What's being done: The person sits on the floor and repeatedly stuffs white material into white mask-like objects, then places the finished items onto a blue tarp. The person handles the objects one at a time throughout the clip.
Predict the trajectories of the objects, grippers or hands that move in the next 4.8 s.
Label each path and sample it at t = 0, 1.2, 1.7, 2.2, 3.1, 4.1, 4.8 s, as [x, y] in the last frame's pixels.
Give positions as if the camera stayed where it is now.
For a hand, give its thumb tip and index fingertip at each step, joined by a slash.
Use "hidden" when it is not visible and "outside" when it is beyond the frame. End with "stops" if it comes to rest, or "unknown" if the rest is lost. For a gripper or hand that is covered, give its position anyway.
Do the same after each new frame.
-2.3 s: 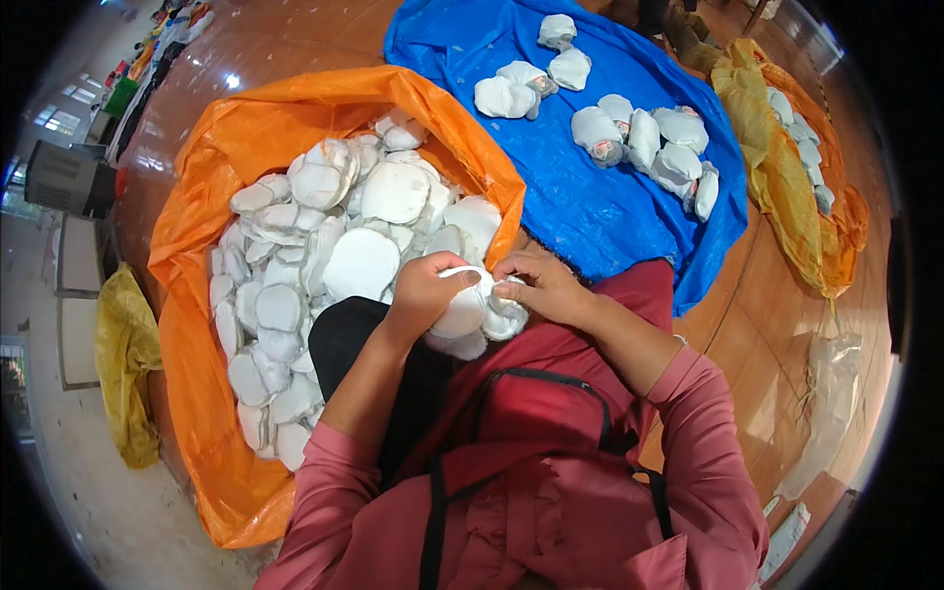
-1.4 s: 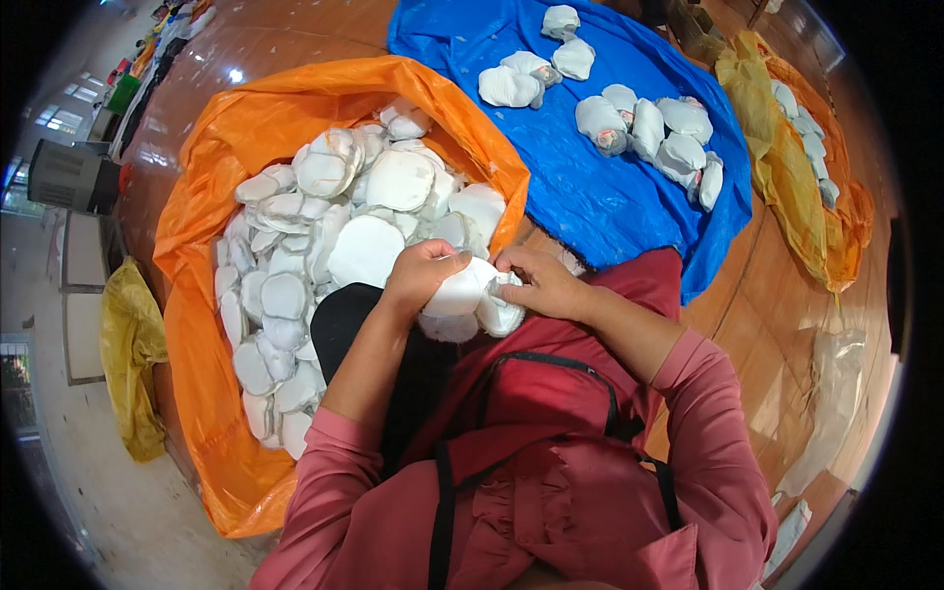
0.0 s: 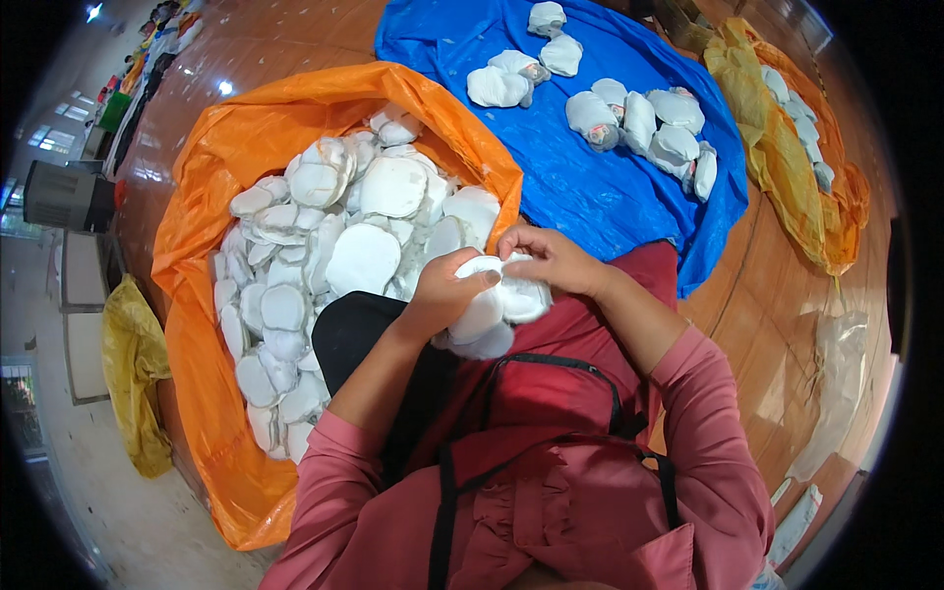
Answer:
white plush doll with gray head: [490, 302] [479, 291] [475, 291] [482, 285] [482, 295] [471, 289] [491, 292]
left hand: [496, 276]/[491, 275] [478, 243]/[473, 251] [475, 242]/[471, 248] [479, 240]/[469, 253] [482, 249]/[488, 246] [467, 236]/[478, 239] [491, 261]/[484, 258]
right hand: [508, 268]/[502, 258] [497, 278]/[495, 241] [486, 276]/[498, 249] [490, 260]/[502, 236] [499, 261]/[501, 241] [495, 269]/[501, 238] [505, 252]/[507, 234]

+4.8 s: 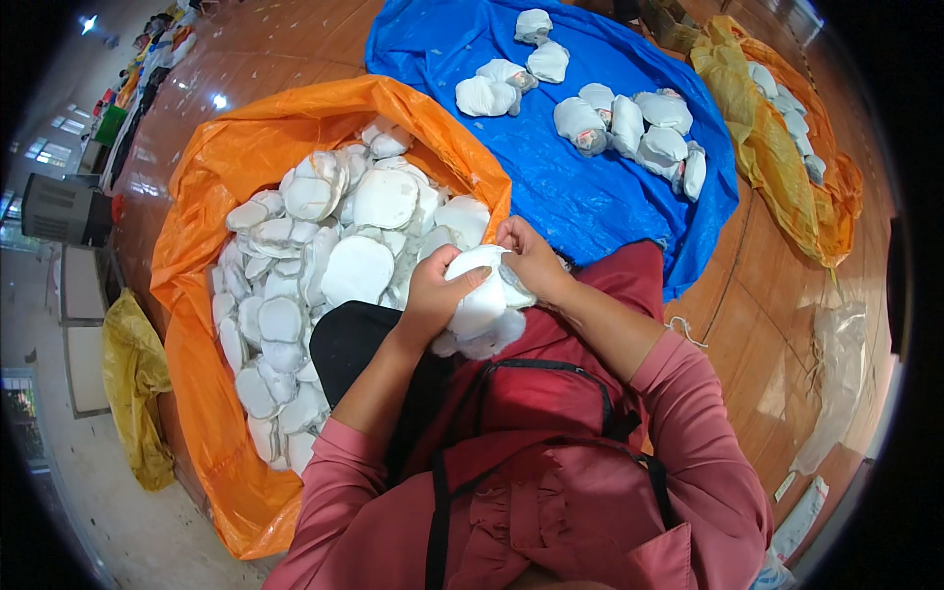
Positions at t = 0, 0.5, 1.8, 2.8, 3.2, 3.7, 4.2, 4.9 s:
white plush doll with gray head: [482, 299] [449, 281] [477, 295] [479, 288] [473, 295] [467, 285] [484, 287] [464, 279]
left hand: [481, 269]/[473, 267] [446, 247]/[450, 244] [462, 271]/[451, 273] [479, 265]/[467, 255] [468, 256]/[469, 251] [464, 250]/[459, 241] [477, 266]/[463, 245] [439, 242]/[435, 237]

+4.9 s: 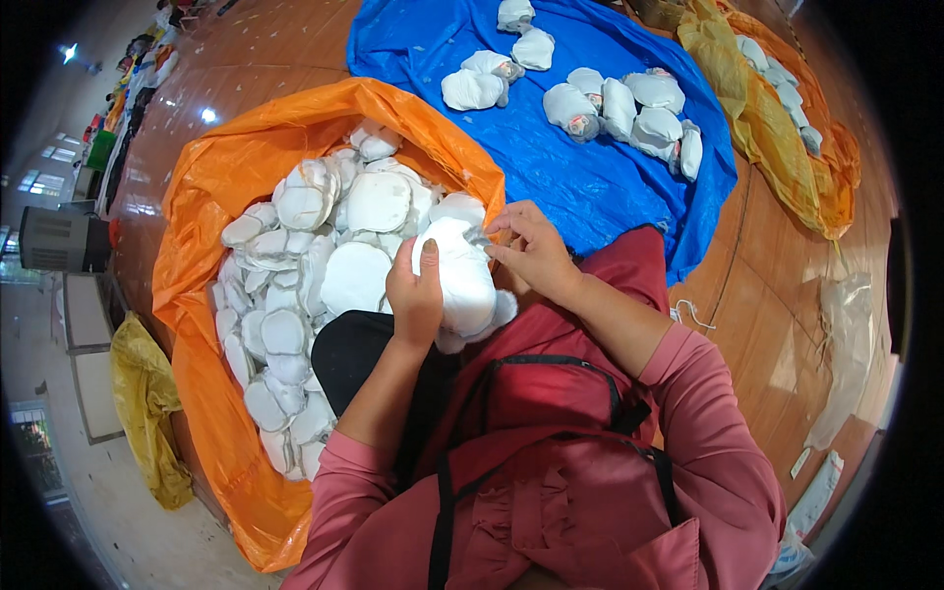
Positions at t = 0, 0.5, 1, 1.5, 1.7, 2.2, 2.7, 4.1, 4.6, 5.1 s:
white plush doll with gray head: [462, 280] [468, 279] [469, 262] [482, 265] [483, 259] [485, 256] [491, 280] [485, 251] [477, 262] [474, 266]
left hand: [433, 245]/[429, 239] [459, 261]/[440, 240] [477, 271]/[458, 238] [484, 273]/[461, 241] [486, 273]/[460, 234] [488, 274]/[460, 226] [477, 285]/[475, 271] [475, 259]/[463, 265] [467, 260]/[463, 273] [467, 258]/[470, 267]
right hand: [492, 247]/[493, 234] [481, 254]/[479, 266] [498, 225]/[491, 242] [503, 223]/[504, 231] [515, 213]/[510, 224] [518, 206]/[495, 214] [499, 232]/[501, 237] [485, 249]/[484, 260] [479, 262]/[478, 268] [478, 265]/[489, 273]

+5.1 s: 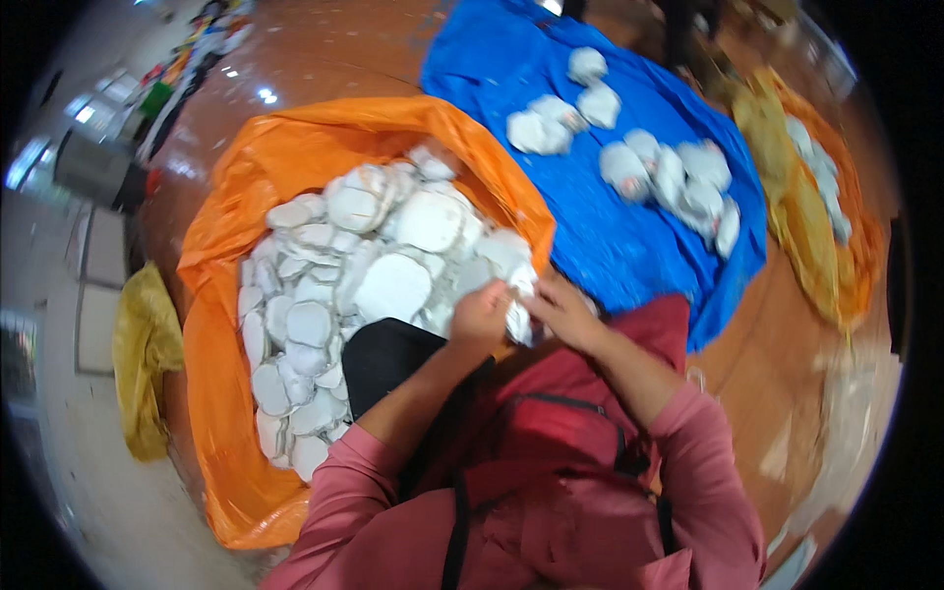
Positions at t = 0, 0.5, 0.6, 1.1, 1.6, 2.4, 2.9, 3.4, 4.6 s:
white plush doll with gray head: [519, 302] [538, 303] [539, 301] [535, 315] [524, 297] [535, 306] [507, 302] [511, 322] [524, 284]
left hand: [516, 293]/[515, 302] [538, 301]/[524, 302] [539, 303]/[523, 292] [532, 336]/[518, 256] [525, 295]/[519, 279] [537, 305]/[530, 289] [495, 273]/[495, 273] [505, 279]/[516, 288] [542, 339]/[548, 310]
right hand: [524, 302]/[531, 311] [536, 319]/[533, 296] [543, 319]/[538, 295] [567, 319]/[566, 299] [550, 283]/[539, 261] [557, 253]/[545, 263] [521, 302]/[526, 275] [525, 310]/[525, 291] [528, 280]/[524, 266]

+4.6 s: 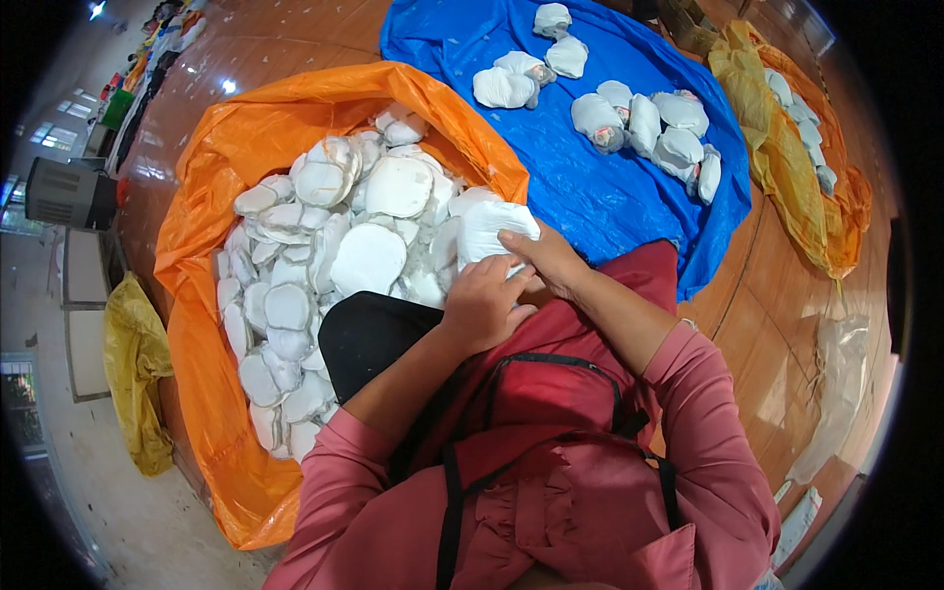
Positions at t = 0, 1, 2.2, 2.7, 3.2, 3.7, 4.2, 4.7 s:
white plush doll with gray head: [496, 240] [495, 273] [488, 264] [490, 277] [492, 283] [489, 273] [497, 274] [461, 240]
left hand: [520, 296]/[523, 265] [489, 252]/[475, 245] [481, 252]/[469, 234] [486, 268]/[480, 263] [488, 269]/[474, 269] [485, 270]/[473, 255] [503, 273]/[486, 243] [449, 228]/[460, 224]
right hand: [499, 236]/[494, 223] [518, 228]/[513, 220] [513, 252]/[514, 239] [505, 271]/[506, 261] [502, 269]/[502, 259] [503, 266]/[503, 244] [516, 238]/[515, 234] [523, 239]/[510, 197]

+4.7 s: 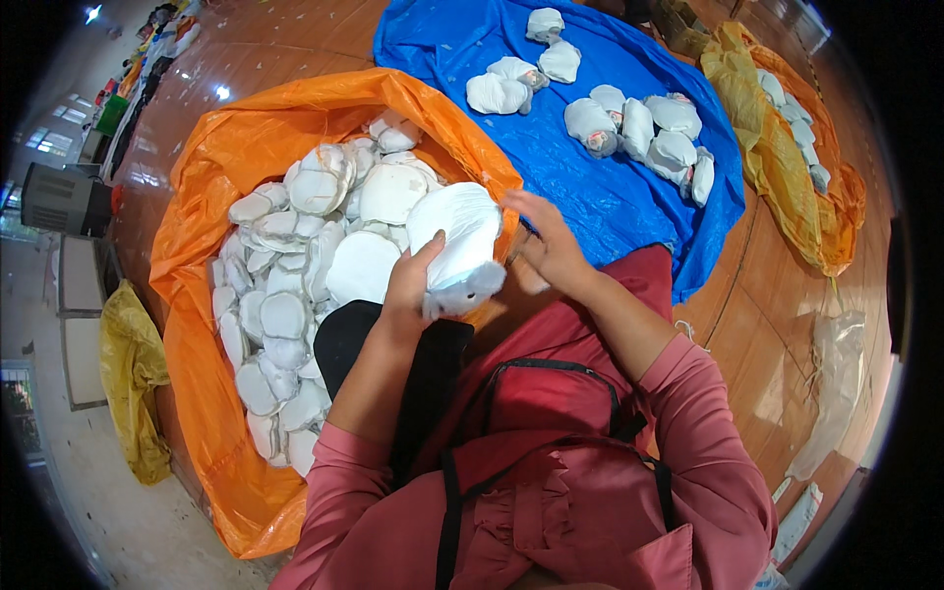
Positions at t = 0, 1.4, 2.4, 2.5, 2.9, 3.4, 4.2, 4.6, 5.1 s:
white plush doll with gray head: [457, 248] [507, 291] [503, 280] [502, 281] [442, 235] [463, 233] [495, 230] [486, 282] [579, 73]
left hand: [445, 236]/[456, 231] [507, 303]/[490, 262] [501, 276]/[497, 246] [499, 271]/[493, 243] [418, 227]/[427, 210] [434, 240]/[439, 208] [477, 237]/[458, 202] [487, 260]/[462, 242] [462, 168]/[443, 150]
right hand: [519, 245]/[506, 204] [498, 254]/[490, 245] [508, 251]/[492, 243] [505, 249]/[489, 242] [502, 245]/[490, 228] [502, 263]/[498, 227] [551, 206]/[551, 199] [570, 196]/[567, 193] [555, 213]/[549, 212]

